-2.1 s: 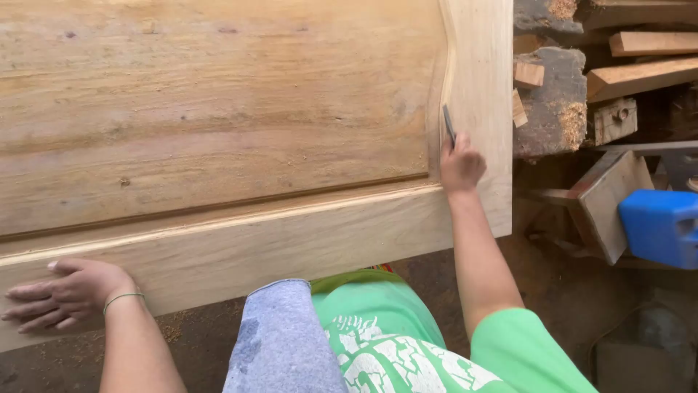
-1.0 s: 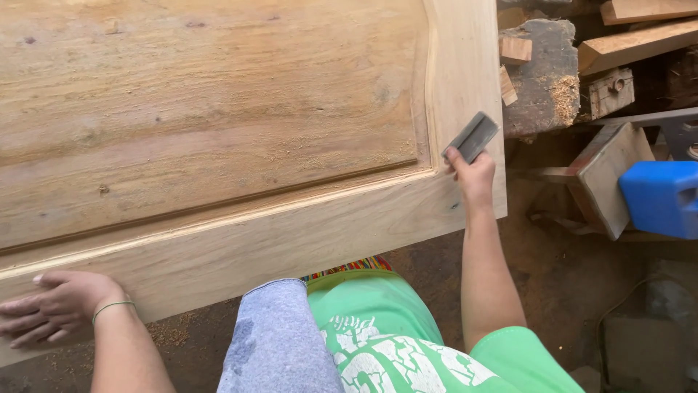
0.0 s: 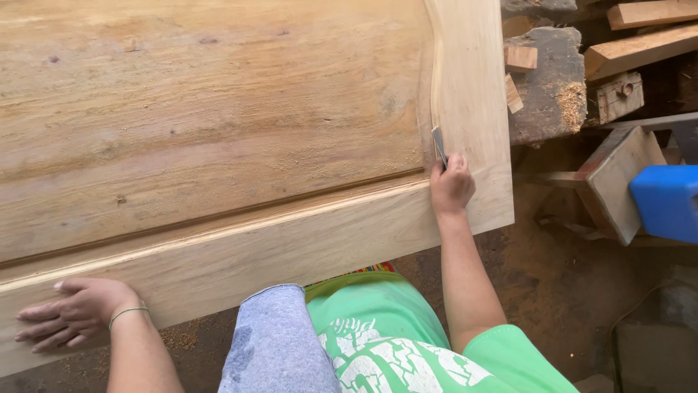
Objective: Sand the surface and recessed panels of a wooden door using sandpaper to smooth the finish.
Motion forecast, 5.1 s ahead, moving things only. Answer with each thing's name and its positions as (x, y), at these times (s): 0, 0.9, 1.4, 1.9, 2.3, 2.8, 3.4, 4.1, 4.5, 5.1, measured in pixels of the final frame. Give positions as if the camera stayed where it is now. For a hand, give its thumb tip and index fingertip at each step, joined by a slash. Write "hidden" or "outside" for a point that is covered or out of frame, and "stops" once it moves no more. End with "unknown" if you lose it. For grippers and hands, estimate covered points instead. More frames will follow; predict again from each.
dark gray folded sandpaper: (440, 148) (464, 162) (492, 200) (513, 155) (438, 155) (442, 157) (441, 146) (437, 110) (446, 128) (450, 55)
left hand: (51, 286)/(17, 323) (165, 214)/(107, 202) (457, 149)/(440, 108) (458, 166)/(454, 134) (446, 154)/(441, 151) (446, 152)/(437, 156) (446, 139)/(442, 143) (443, 113)/(432, 110) (453, 131)/(442, 126) (453, 63)/(448, 60)
right hand: (441, 158)/(441, 164) (459, 171)/(460, 171) (487, 206)/(487, 210) (508, 162)/(509, 160) (443, 188)/(447, 173) (480, 115)/(503, 100) (476, 119)/(499, 104) (476, 119)/(500, 103) (479, 123)/(505, 107) (482, 127)/(508, 111)

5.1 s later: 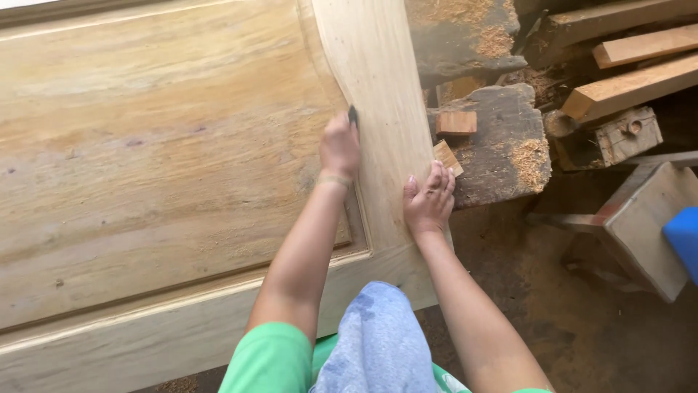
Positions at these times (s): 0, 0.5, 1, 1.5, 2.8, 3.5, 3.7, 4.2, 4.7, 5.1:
dark gray folded sandpaper: (352, 119) (345, 146) (348, 149) (352, 134) (330, 131) (332, 93) (331, 94) (333, 97) (337, 90) (343, 93)
left hand: (355, 126)/(353, 123) (352, 150)/(345, 150) (355, 148)/(347, 149) (356, 135)/(351, 136) (323, 106)/(322, 111) (348, 95)/(333, 97) (350, 95)/(333, 95) (348, 107)/(328, 103) (354, 96)/(334, 94) (361, 105)/(340, 100)

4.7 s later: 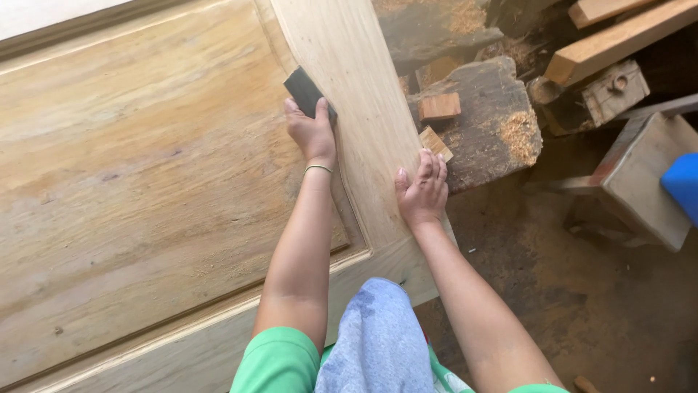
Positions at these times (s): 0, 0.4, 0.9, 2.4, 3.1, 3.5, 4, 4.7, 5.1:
dark gray folded sandpaper: (309, 94) (315, 96) (318, 119) (354, 155) (359, 151) (347, 117) (337, 88) (359, 184) (353, 131)
left hand: (327, 98)/(306, 99) (335, 106)/(313, 103) (331, 129)/(321, 128) (364, 178)/(354, 156) (375, 167)/(354, 143) (374, 137)/(341, 111) (366, 108)/(331, 82) (379, 201)/(354, 174) (375, 150)/(347, 123)

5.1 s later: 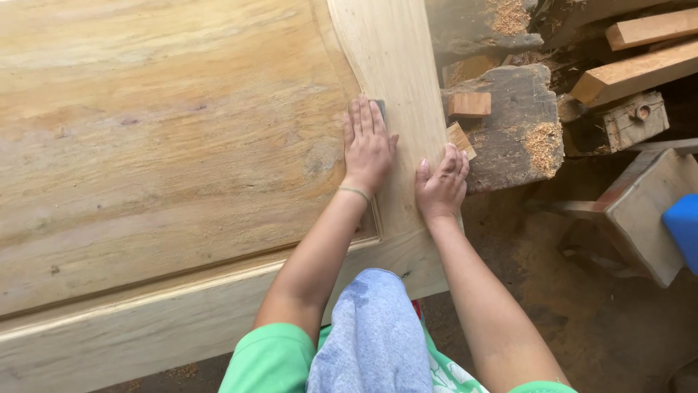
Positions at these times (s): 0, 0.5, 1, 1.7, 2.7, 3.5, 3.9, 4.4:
dark gray folded sandpaper: (378, 111) (367, 130) (363, 65) outside outside outside outside outside
left hand: (398, 134)/(373, 102) (395, 161)/(371, 131) (396, 103)/(368, 67) outside outside (327, 17)/outside outside outside

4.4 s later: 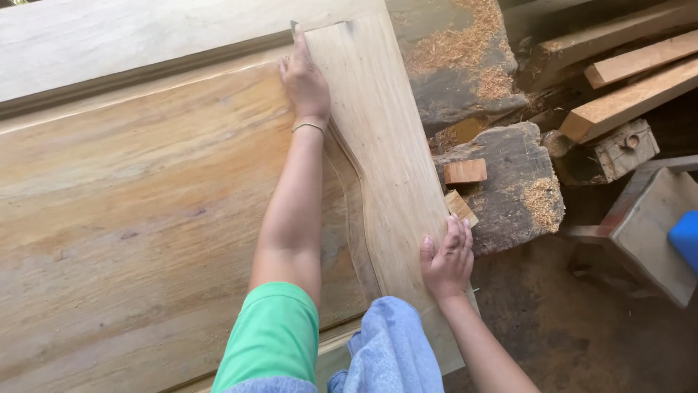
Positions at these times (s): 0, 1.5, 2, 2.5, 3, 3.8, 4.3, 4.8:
dark gray folded sandpaper: (294, 32) (305, 144) (405, 281) (428, 290) (427, 270) (365, 258) (355, 220) (370, 238)
left hand: (305, 63)/(294, 27) (312, 153)/(300, 135) (408, 289)/(403, 268) (427, 301)/(421, 281) (338, 257)/(324, 237) (84, 310)/(42, 336) (82, 307)/(39, 333) (83, 302)/(41, 326)
right hand: (427, 240)/(451, 219) (427, 237)/(451, 216) (434, 233)/(456, 213) (455, 273)/(439, 252) (424, 253)/(443, 244) (360, 255)/(372, 228) (348, 219)/(362, 200) (356, 238)/(369, 217)

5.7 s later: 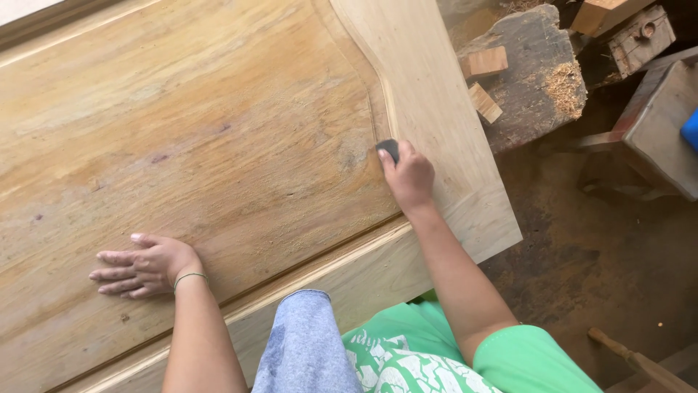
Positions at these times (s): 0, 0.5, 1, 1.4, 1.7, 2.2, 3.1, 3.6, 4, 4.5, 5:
dark gray folded sandpaper: (388, 152) (383, 140) (380, 134) (385, 140) (397, 154) (381, 136) (380, 134) (381, 122) (386, 136) (410, 165) (400, 177)
right hand: (386, 150)/(389, 151) (382, 140)/(382, 141) (381, 132)/(383, 138) (386, 139)/(388, 143) (395, 152)/(400, 158) (383, 135)/(386, 143) (384, 133)/(386, 137) (376, 124)/(385, 131) (377, 127)/(382, 135) (396, 156)/(408, 144) (404, 178)/(411, 176)

